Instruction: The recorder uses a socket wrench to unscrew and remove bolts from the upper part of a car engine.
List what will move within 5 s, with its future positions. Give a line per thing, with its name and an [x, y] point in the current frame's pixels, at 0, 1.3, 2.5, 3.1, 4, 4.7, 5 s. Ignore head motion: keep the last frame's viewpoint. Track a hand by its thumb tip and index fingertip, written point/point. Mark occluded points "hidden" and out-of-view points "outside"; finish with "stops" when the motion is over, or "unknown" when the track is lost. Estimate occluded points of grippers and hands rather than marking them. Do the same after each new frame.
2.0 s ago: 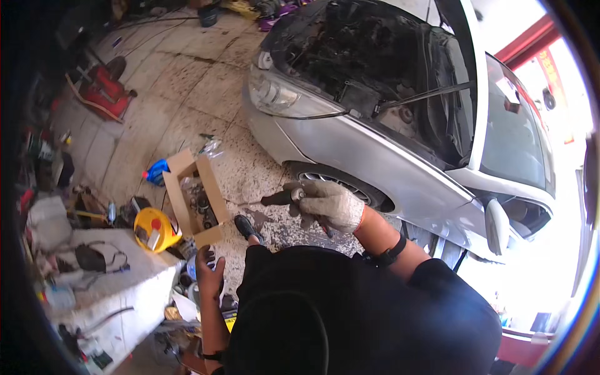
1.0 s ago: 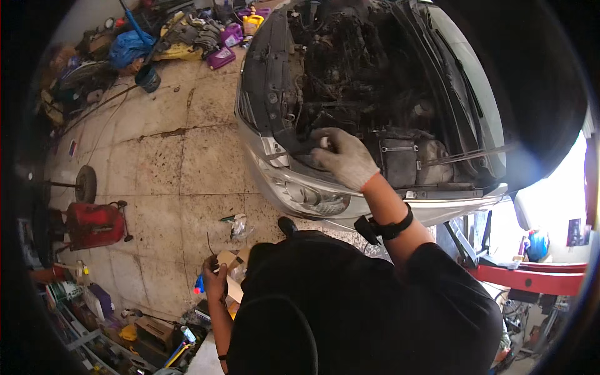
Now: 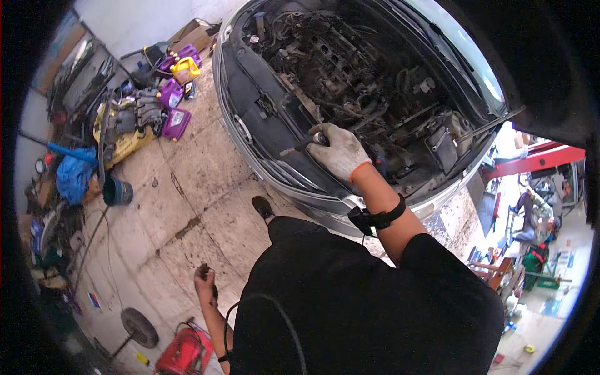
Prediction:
ratchet socket wrench with red-black handle and long extension: [315, 140] [281, 40] [339, 19] [336, 26] [344, 24] stops
left hand: [211, 270]/[205, 265] [176, 59]/[180, 54] [267, 6]/outside stops
right hand: [311, 145]/[318, 132] [276, 38]/[293, 40] [334, 15]/[343, 23] [332, 24]/[341, 30] [340, 20]/[352, 27] [337, 15]/[350, 21] [337, 17]/[350, 27]

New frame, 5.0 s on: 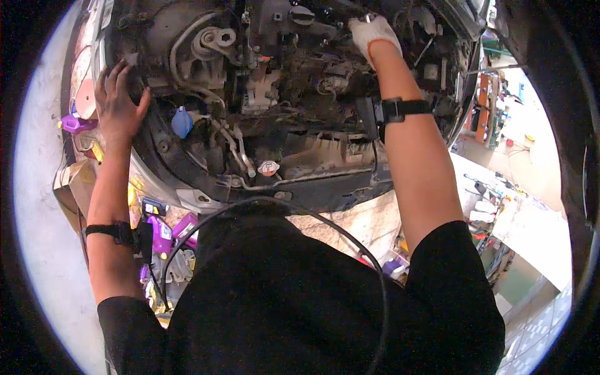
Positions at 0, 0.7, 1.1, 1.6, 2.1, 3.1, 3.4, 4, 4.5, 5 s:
ratchet socket wrench with red-black handle and long extension: [362, 21] [357, 19] [358, 32] [367, 29] [332, 17] [342, 42] [361, 20] [311, 45] [313, 17] [296, 31]
left hand: [142, 86]/[128, 62] [169, 61]/[153, 31] [343, 29]/[360, 21] [353, 22]/[355, 12] [305, 57]/[317, 9] [141, 63]/[114, 47] stops
right hand: [349, 16]/[372, 23] [359, 39]/[365, 45] [364, 77]/[355, 57] [372, 33]/[368, 30] [337, 26]/[341, 2] [359, 52]/[353, 37] [379, 40]/[378, 26] [319, 48]/[329, 37] [318, 27]/[324, 21] [291, 16]/[283, 25]

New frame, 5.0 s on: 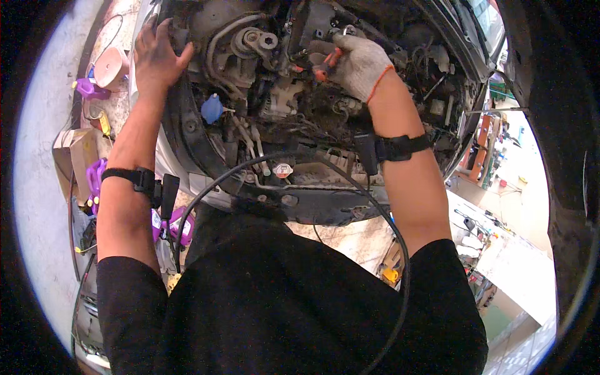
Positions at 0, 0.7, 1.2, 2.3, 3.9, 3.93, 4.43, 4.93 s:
ratchet socket wrench with red-black handle and long extension: [337, 51] [316, 12] [303, 14] [338, 25] [326, 10] [332, 9] [355, 22] [350, 18]
left hand: [186, 42]/[166, 19] [289, 14]/outside [311, 17]/[285, 7] [191, 92]/[183, 65] [199, 97]/[189, 72] stops
right hand: [336, 37]/[328, 42] [304, 32]/[325, 21] [305, 22]/[304, 17] [361, 30]/[352, 26] [318, 33]/[321, 24] [321, 30]/[325, 22] [350, 41]/[351, 34] [344, 38]/[345, 34]

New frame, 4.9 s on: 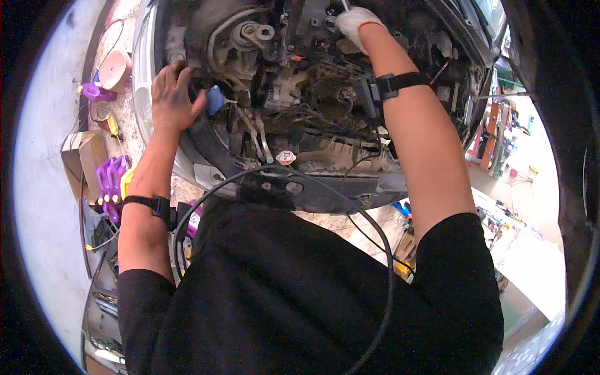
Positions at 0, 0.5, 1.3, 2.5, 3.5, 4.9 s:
ratchet socket wrench with red-black handle and long extension: [345, 6] [334, 10] [330, 19] [325, 29] [374, 32] [388, 10]
left hand: [199, 90]/[190, 65] [200, 90]/[187, 65] [319, 28]/[306, 22] [314, 48]/[291, 36] [171, 59]/[148, 40] [170, 61]/[148, 39]
right hand: [340, 25]/[342, 22] [340, 21]/[343, 19] [334, 21]/[327, 15] [333, 26]/[328, 13] [374, 40]/[383, 34] [373, 18]/[373, 11]

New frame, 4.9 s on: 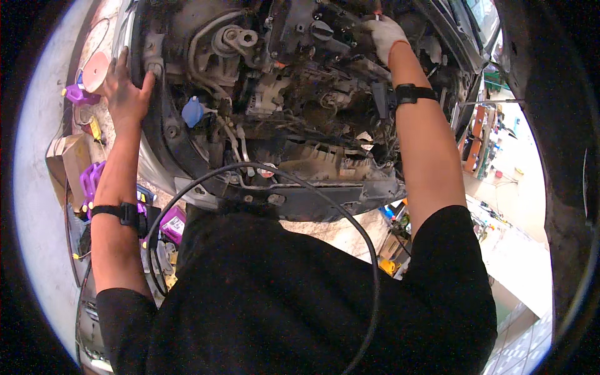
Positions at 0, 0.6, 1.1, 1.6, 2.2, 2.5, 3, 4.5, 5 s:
ratchet socket wrench with red-black handle and long extension: [379, 16] [413, 42] [376, 31] [377, 38] [366, 36] [360, 51] [380, 71] [434, 90] [420, 83]
left hand: [148, 69]/[126, 47] [145, 70]/[125, 49] [142, 72]/[119, 53] [294, 26]/outside [364, 44]/[361, 25] [356, 76]/[357, 53] [366, 96]/[360, 73] [161, 56]/[157, 29] [159, 57]/[155, 30]
right hand: [363, 24]/[362, 16] [405, 40]/[409, 44] [368, 37]/[373, 34] [385, 36]/[390, 35] [370, 38]/[366, 32] [365, 50]/[367, 42] [380, 75]/[379, 71] [425, 88]/[435, 91] [415, 86]/[426, 82]

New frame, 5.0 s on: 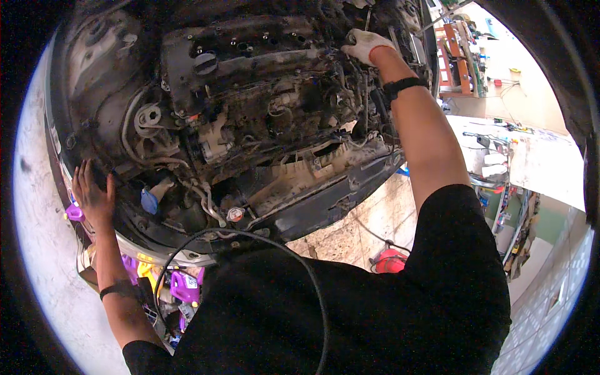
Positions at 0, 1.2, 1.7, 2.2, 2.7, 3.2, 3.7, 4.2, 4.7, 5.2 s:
ratchet socket wrench with red-black handle and long extension: [351, 39] [357, 38] [363, 44] [385, 34] [350, 14] [339, 21] [347, 12] [343, 12] [349, 10] [352, 22]
left hand: [103, 174]/[87, 159] [101, 179]/[84, 163] [78, 159]/[61, 146] [77, 152]/[62, 142] [77, 153]/[61, 142] [77, 152]/[62, 140] [72, 158]/[59, 147] [74, 157]/[60, 146] [75, 156]/[60, 143] [77, 156]/[62, 142]
right hand: [345, 46]/[358, 34] [344, 42]/[355, 38] [367, 49]/[361, 41] [372, 36]/[379, 31] [338, 15]/[353, 12] [345, 25]/[348, 22] [340, 12]/[357, 9] [340, 7]/[349, 12] [359, 12]/[351, 3] [347, 23]/[359, 26]

